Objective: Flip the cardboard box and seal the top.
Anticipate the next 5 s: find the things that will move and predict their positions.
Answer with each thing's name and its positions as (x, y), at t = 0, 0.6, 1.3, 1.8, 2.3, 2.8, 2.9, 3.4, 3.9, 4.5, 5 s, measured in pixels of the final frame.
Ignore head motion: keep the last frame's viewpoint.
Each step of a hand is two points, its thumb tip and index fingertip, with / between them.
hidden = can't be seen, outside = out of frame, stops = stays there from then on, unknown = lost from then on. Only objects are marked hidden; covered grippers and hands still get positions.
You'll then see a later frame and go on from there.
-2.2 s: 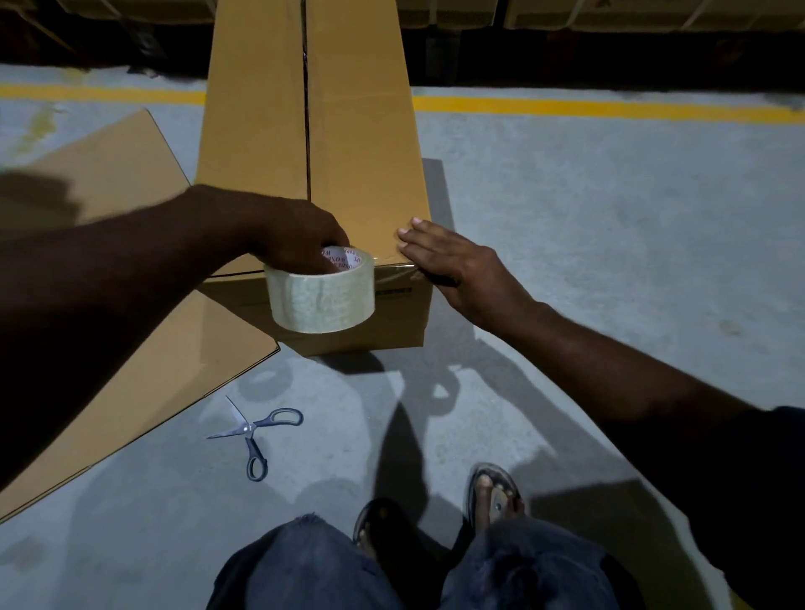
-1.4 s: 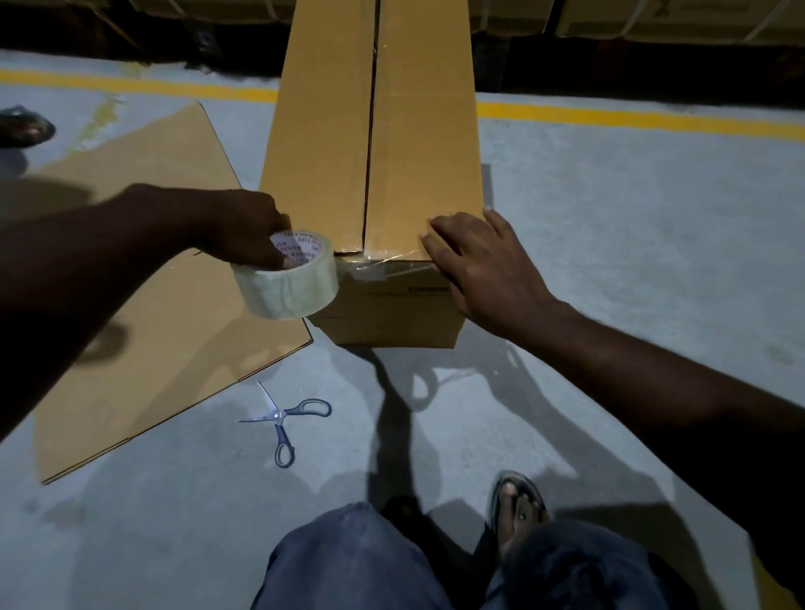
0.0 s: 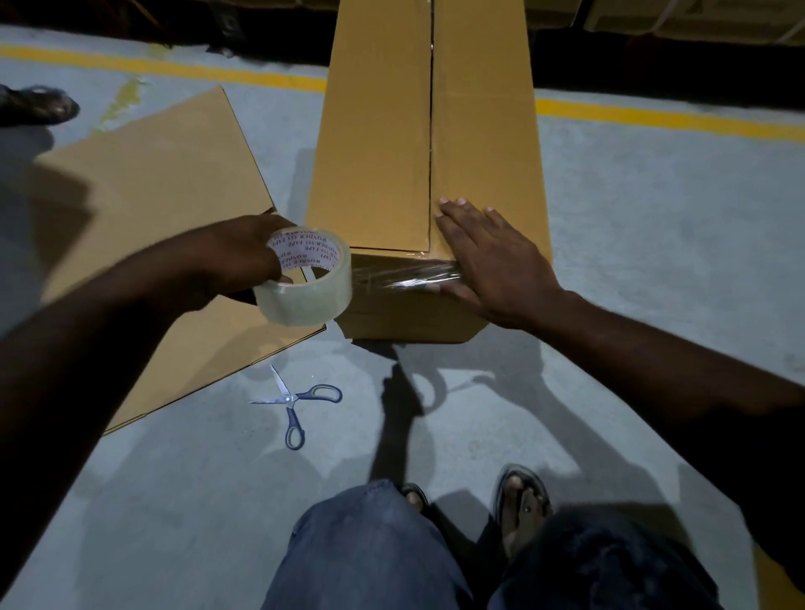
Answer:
brown cardboard box: (428, 157) (420, 155) (400, 154) (398, 157) (402, 164) (406, 162) (407, 163) (395, 170) (378, 171) (373, 172) (372, 175)
roll of clear packing tape: (303, 277) (287, 256) (220, 259) (226, 242) (237, 242) (244, 255) (247, 260) (242, 310) (192, 313) (151, 324) (168, 334)
left hand: (286, 274)/(310, 247) (253, 249)/(284, 224) (200, 258)/(206, 235) (185, 235)/(187, 226) (204, 233)/(209, 223) (213, 244)/(216, 233) (221, 253)/(221, 241) (218, 305)/(212, 296) (174, 320)/(163, 311) (134, 330)/(124, 319) (140, 339)/(143, 321)
right hand: (434, 273)/(443, 213) (418, 254)/(431, 209) (397, 257)/(411, 215) (325, 267)/(343, 197) (284, 262)/(289, 194) (274, 279)/(277, 218) (279, 283)/(280, 219) (285, 331)/(280, 263) (267, 336)/(270, 269) (263, 333)/(243, 298) (249, 319)/(267, 313)

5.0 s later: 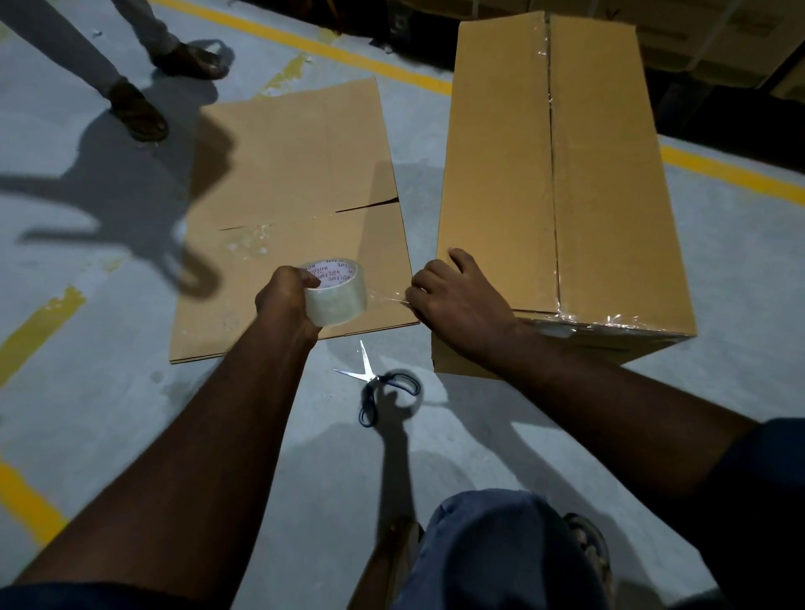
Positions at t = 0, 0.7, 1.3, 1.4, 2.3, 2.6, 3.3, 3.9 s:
brown cardboard box: (557, 195) (473, 268) stops
roll of clear packing tape: (331, 291) (342, 287) (362, 287) (363, 286) (360, 277) (349, 274) (335, 301) (320, 312)
blue-handled scissors: (374, 381) (374, 381) (374, 381) (376, 383) (392, 396) (396, 378) (432, 371) (418, 363)
left hand: (315, 288)/(310, 272) (327, 277)/(335, 266) (343, 278)/(355, 269) (345, 278)/(357, 269) (343, 267)/(350, 260) (332, 259)/(340, 254) (317, 288)/(322, 284) (301, 312)/(299, 305)
right hand: (413, 298)/(420, 296) (402, 379)/(400, 378) (372, 402)/(394, 390) (386, 403)/(402, 385) (416, 435)/(423, 420) (396, 419)/(406, 415) (427, 418)/(429, 421) (414, 411)/(426, 417)

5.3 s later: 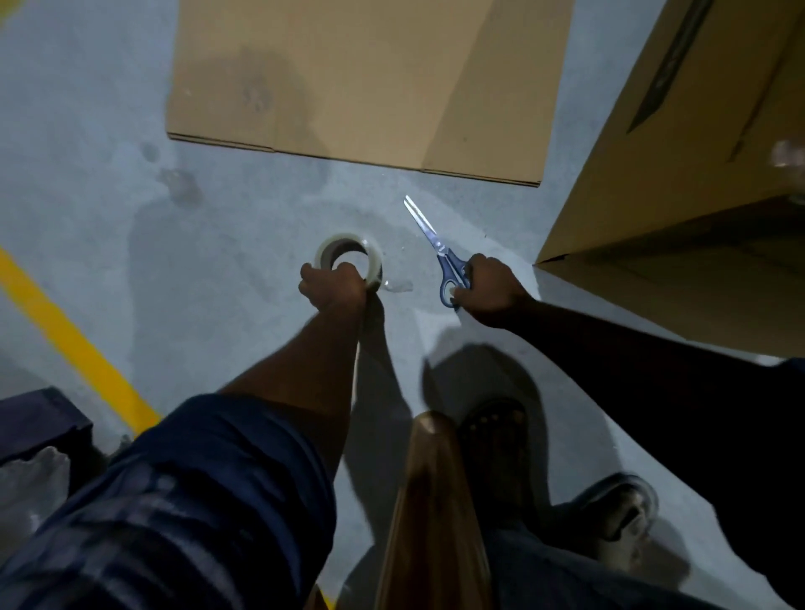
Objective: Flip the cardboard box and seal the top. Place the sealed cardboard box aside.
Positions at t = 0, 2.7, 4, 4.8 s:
brown cardboard box: (698, 189) outside outside outside
roll of clear packing tape: (348, 262) (477, 356) stops
left hand: (339, 269)/(310, 267) outside outside outside
right hand: (462, 288)/(476, 280) outside outside outside

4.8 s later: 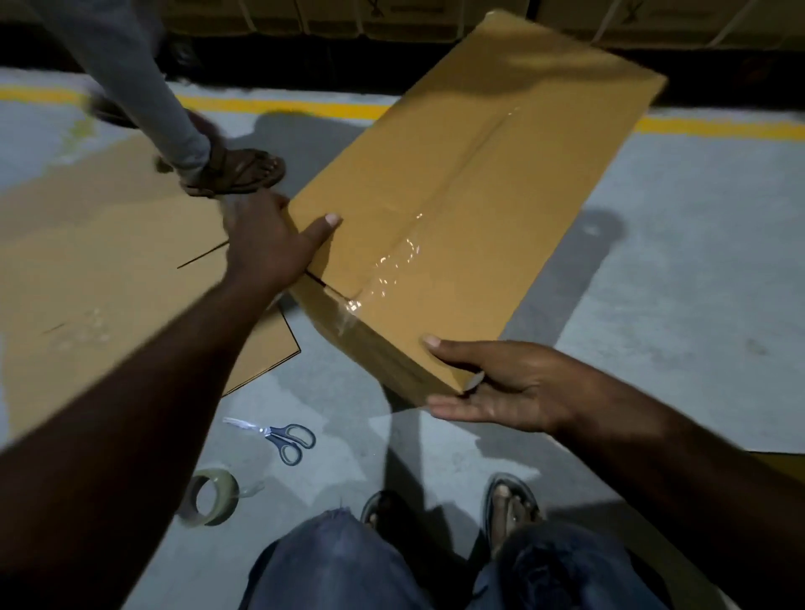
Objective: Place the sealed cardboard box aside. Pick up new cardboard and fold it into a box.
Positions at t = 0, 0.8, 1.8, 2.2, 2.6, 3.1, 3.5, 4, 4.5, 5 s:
brown cardboard box: (465, 208) (421, 226) (418, 222) (410, 224) stops
roll of clear packing tape: (208, 497) (208, 497) hidden hidden (193, 496) (190, 483) (176, 469) (216, 484) (448, 431) (451, 418)
left hand: (335, 218)/(288, 214) (338, 351)/(296, 313) (303, 341)/(291, 322) (210, 466)/(204, 466) (223, 512)/(199, 479) (215, 479)/(215, 466) (190, 437)/(184, 432) (317, 422)/(315, 394) (529, 403)/(496, 371) (524, 385)/(470, 355)
right hand: (428, 355)/(428, 365) (416, 394)/(419, 320) (378, 402)/(381, 305) (207, 470)/(196, 447) (244, 494)/(243, 466) (229, 474)/(234, 473) (187, 423)/(201, 427) (328, 378)/(333, 393) (567, 363)/(559, 382) (588, 356)/(579, 373)

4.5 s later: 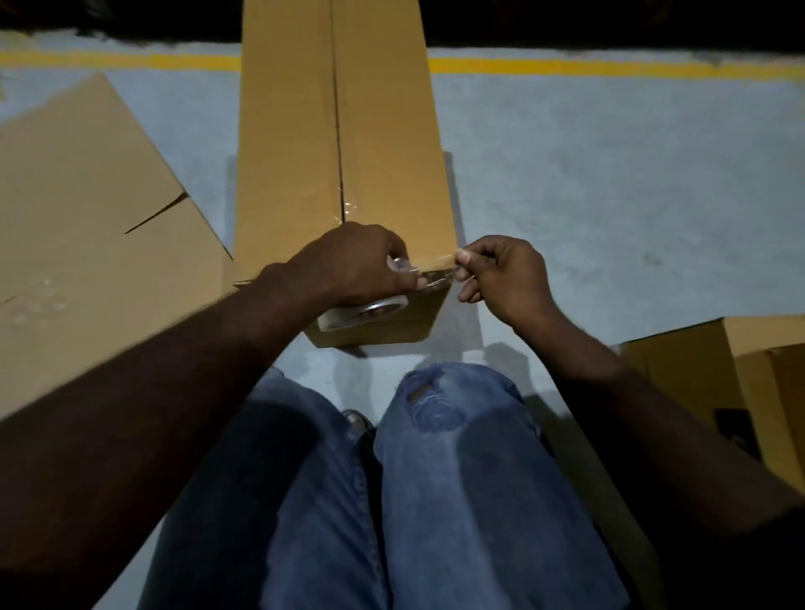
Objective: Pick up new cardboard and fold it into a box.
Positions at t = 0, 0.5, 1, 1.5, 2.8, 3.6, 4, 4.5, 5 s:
brown cardboard box: (342, 151) (342, 151) (342, 151) (342, 151) (335, 179) (338, 191) (343, 191) (344, 202) (349, 199)
roll of clear packing tape: (365, 299) (382, 294) (404, 285) (408, 280) (346, 286) (334, 293) (278, 293) hidden hidden
left hand: (427, 277)/(407, 263) (430, 272)/(390, 257) (425, 275)/(390, 258) (412, 258)/(392, 257) (366, 279)/(332, 261) (357, 270)/(334, 255) (316, 283)/(301, 270) (298, 276)/(261, 265) (293, 268)/(265, 246)
right hand: (462, 253)/(457, 268) (482, 250)/(476, 264) (467, 257)/(460, 262) (467, 261)/(467, 255) (442, 268)/(435, 252) (391, 269)/(379, 232) (399, 267)/(380, 231) (395, 268)/(382, 230) (328, 271)/(308, 224)

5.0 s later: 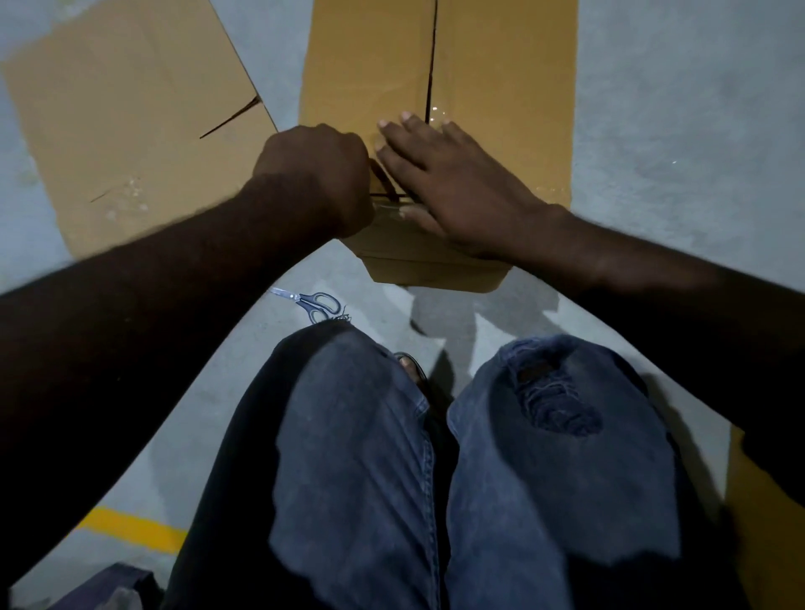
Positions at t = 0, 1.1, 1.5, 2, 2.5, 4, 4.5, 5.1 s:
brown cardboard box: (438, 113) (436, 110) (439, 118) (446, 115) (451, 115) (458, 126) (463, 120) (453, 122)
roll of clear packing tape: hidden hidden (270, 187) (268, 198) (242, 199) (250, 209) (224, 212) (211, 207)
left hand: (366, 192)/(336, 160) (315, 202)/(286, 144) (320, 202)/(291, 169) (312, 211)/(295, 183) (274, 211)/(277, 190) (274, 215)/(282, 191) (250, 231)/(261, 207) (241, 227)/(250, 203)
right hand: (405, 201)/(389, 137) (400, 200)/(386, 139) (366, 205)/(358, 145) (305, 210)/(299, 146) (308, 213)/(309, 157) (301, 207)/(316, 174) (304, 208)/(318, 165) (284, 210)/(302, 175)

